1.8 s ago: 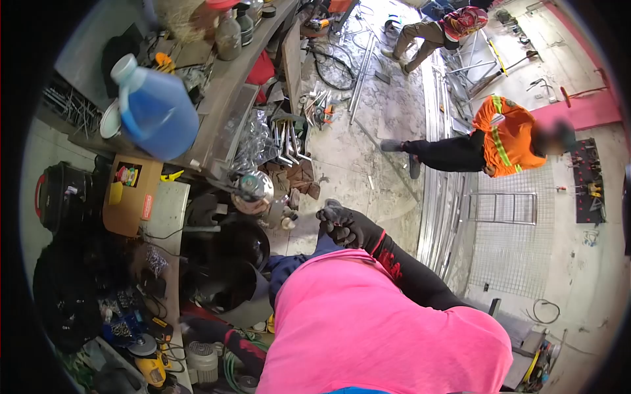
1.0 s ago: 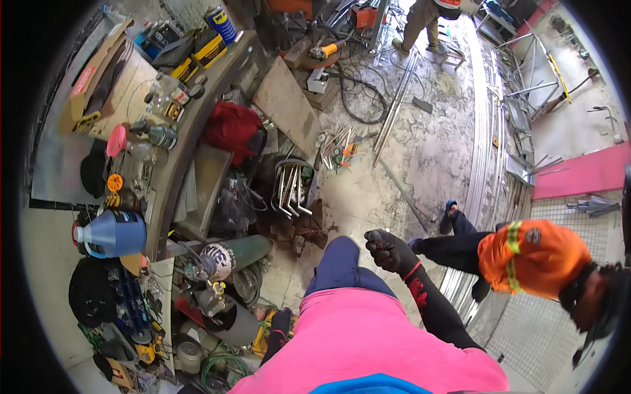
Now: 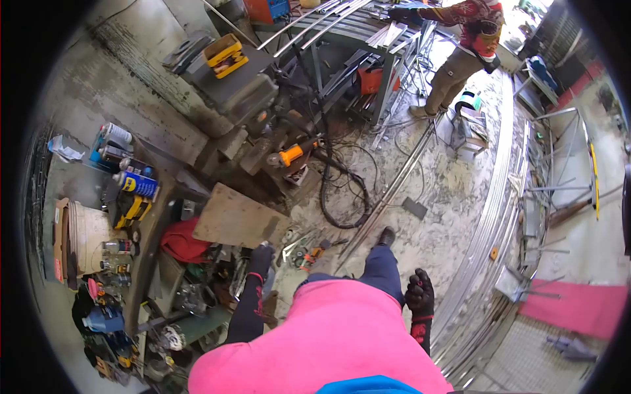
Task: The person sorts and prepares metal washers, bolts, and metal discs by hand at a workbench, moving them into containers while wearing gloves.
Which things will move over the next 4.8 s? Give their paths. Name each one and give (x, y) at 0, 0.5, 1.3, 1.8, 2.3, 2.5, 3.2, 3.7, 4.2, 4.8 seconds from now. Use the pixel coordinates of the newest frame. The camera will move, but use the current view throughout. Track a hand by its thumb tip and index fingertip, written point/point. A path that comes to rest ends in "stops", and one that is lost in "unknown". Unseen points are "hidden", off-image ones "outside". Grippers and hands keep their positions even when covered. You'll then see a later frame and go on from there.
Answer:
round cream plastic bucket: hidden hidden outside outside (348, 15) (354, 21) stops
grinding disc with yellow label: hidden hidden hidden hidden (345, 19) (351, 24) (356, 21) stops
handful of small metal fasteners: (417, 291) (465, 142) (357, 20) (360, 21) (375, 14) (397, 17) (398, 21) (392, 19) (398, 23) (399, 23)
silver wrench: hidden hidden outside outside (348, 14) (355, 20) (357, 13) (348, 7) (342, 8) (347, 11)
left hand: (272, 248)/(274, 251) (335, 193)/(336, 197) outside outside (342, 20)/(344, 25) (346, 24)/(347, 32) (357, 13)/(356, 14) (349, 6)/(348, 5) stops
right hand: (426, 272)/(420, 268) (464, 128)/(459, 126) (355, 17)/(352, 19) (358, 17)/(355, 19) (374, 11)/(370, 12) (395, 13)/(391, 16) (396, 18)/(393, 21) (391, 16)/(389, 19) (396, 21)/(394, 22) (397, 20)/(395, 22)

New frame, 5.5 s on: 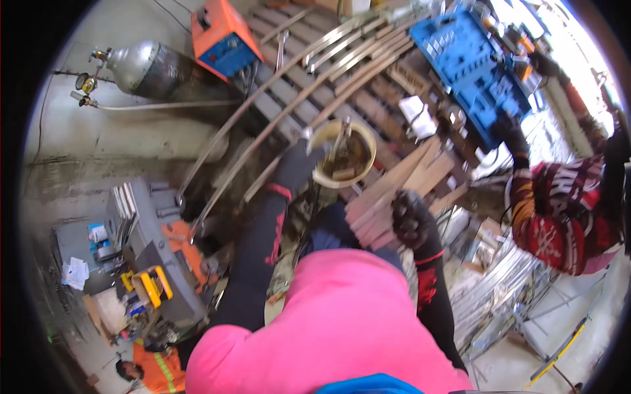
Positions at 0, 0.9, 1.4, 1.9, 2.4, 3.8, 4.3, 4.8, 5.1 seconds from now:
white cut-open plastic jug: (345, 5) (345, 5) (330, 5) (323, 14) (308, 6) (312, 1) stops
square yellow plastic tub: outside outside outside outside outside outside outside outside (365, 23)
bunch of short metal strips: hidden hidden hidden outside outside outside outside (371, 2) (366, 27)
left hand: (319, 148)/(317, 142) outside (319, 0)/(316, 2) (318, 13)/(311, 14) outside outside/(371, 2) outside outside (331, 27)/(335, 36)
right hand: (412, 199)/(405, 197) (356, 133)/(353, 138) (365, 126)/(359, 135) (362, 122)/(362, 134) (365, 120)/(363, 133) (419, 65)/(415, 45) (371, 129)/(367, 140) (373, 134)/(367, 135) (393, 160)/(387, 160)

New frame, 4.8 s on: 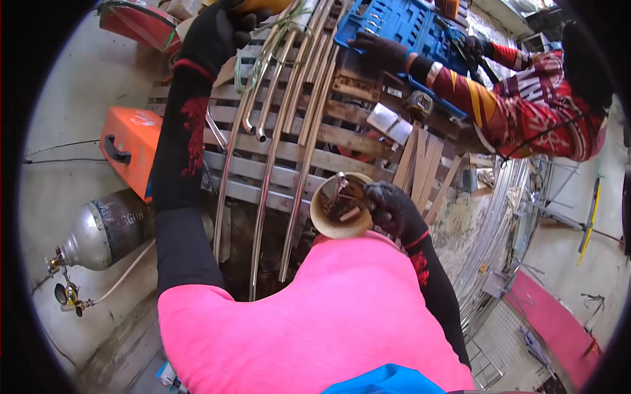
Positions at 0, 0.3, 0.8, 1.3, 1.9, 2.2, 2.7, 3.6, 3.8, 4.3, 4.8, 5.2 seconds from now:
square yellow plastic tub: (261, 5) (306, 73) (347, 138) stops
bunch of short metal strips: (282, 28) (311, 77) (351, 149) (362, 155) (361, 151) (357, 140) (360, 149) (361, 146) (359, 147) (357, 131) (332, 114) (328, 122)
left hand: outside/(251, 2) (272, 99)/(279, 104) (321, 154)/(317, 161) (338, 146)/(365, 132) (342, 156)/(364, 148) (351, 126)/(352, 113) (348, 157)/(351, 145) (358, 159)/(351, 140) (352, 163)/(354, 127) (346, 150)/(352, 120) (322, 132)/(330, 103) (320, 141)/(322, 110)
right hand: (380, 192)/(371, 191) (404, 197)/(397, 199) (392, 209)/(390, 214) (393, 214)/(387, 217) (384, 216)/(382, 220) stops

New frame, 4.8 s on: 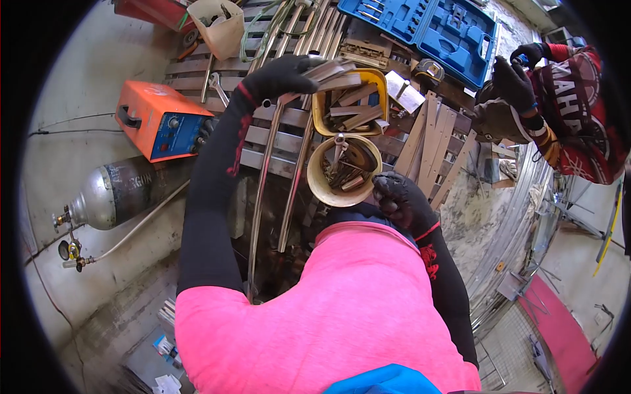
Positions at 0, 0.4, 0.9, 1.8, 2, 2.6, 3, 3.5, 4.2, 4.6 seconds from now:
grinding disc with yellow label: (360, 156) (360, 156) (360, 156) (360, 156) (360, 156) (354, 147) (351, 142) (262, 161) (271, 169) (279, 161)
bunch of short metal strips: (332, 76) (329, 84) (355, 102) stops
handful of small metal fasteners: hidden hidden hidden (388, 168) (391, 171) (397, 179) (401, 183) (406, 189) (388, 183) (395, 189)
left hand: (317, 89)/(328, 64) (315, 98)/(321, 71) (343, 92)/(347, 76) (300, 138)/(297, 128) (318, 163)/(307, 144) (358, 154)/(360, 137) (335, 158)/(338, 139) (247, 182)/(250, 172) (252, 191)/(251, 183) (271, 189)/(262, 174)
right hand: (384, 178)/(383, 185) (382, 178)/(380, 183) (383, 178)/(380, 184) (392, 145)/(379, 146) (395, 150)/(384, 149) (387, 181)/(377, 180) (398, 181)/(387, 179) (409, 163)/(397, 164) (395, 154)/(380, 161) (403, 160)/(393, 167)

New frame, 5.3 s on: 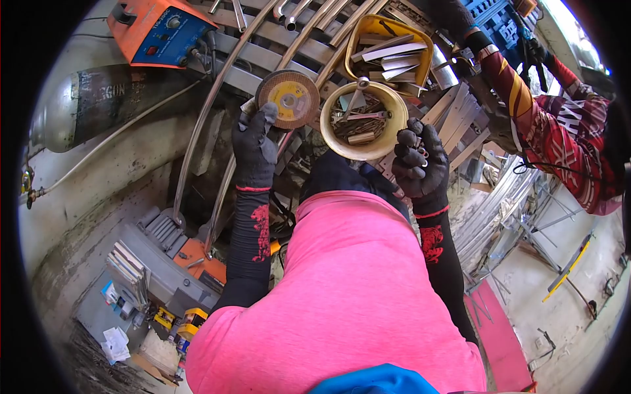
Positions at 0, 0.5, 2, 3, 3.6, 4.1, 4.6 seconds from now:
grinding disc with yellow label: (288, 99) (289, 100) (280, 104) (281, 107) (300, 72) (338, 55) (372, 43)
handful of small metal fasteners: (419, 153) (416, 143) (413, 118) (345, 129) (356, 131) (367, 133) (362, 131)
left hand: (265, 108)/(266, 99) (269, 111)/(267, 104) (261, 114)/(260, 104) (262, 117)/(260, 106) (281, 81)/(276, 70) (381, 38)/(368, 21) (313, 99)/(298, 81)
right hand: (431, 127)/(420, 127) (430, 118)/(418, 110) (406, 110)/(408, 111) (349, 133)/(348, 127) (377, 138)/(362, 125) (430, 120)/(426, 94) (381, 135)/(381, 133)

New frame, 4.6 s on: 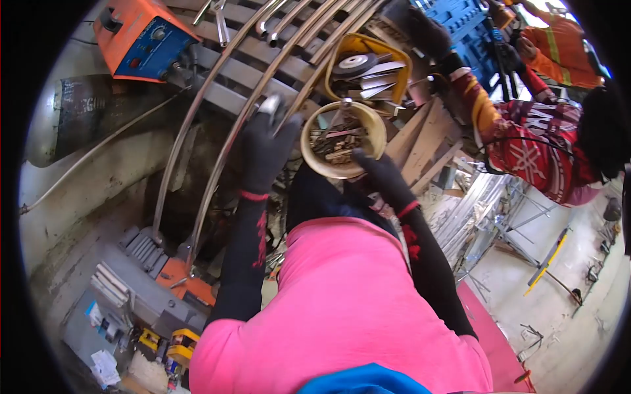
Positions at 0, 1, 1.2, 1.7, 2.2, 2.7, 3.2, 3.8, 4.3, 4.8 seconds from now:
round cream plastic bucket: (343, 139) (340, 264) (344, 278) (340, 334) (343, 345) (324, 332) (322, 319) (317, 321) stops
silver wrench: (341, 114) (324, 257) (346, 273) (339, 333) (344, 345) (323, 341) (318, 330) (315, 331) stops
left hand: (296, 121)/(281, 101) (358, 328)/(361, 325) (361, 338)/(362, 334) (344, 349)/(343, 336) (351, 345)/(349, 337) (337, 335)/(339, 327) (338, 315)/(337, 315) (336, 313)/(339, 320) stops
right hand: (359, 153)/(359, 151) (362, 266)/(357, 262) (362, 277)/(359, 276) (353, 331)/(344, 323) (353, 352)/(349, 340) (339, 313)/(331, 296) (336, 282)/(330, 266) (341, 281)/(333, 263) stops

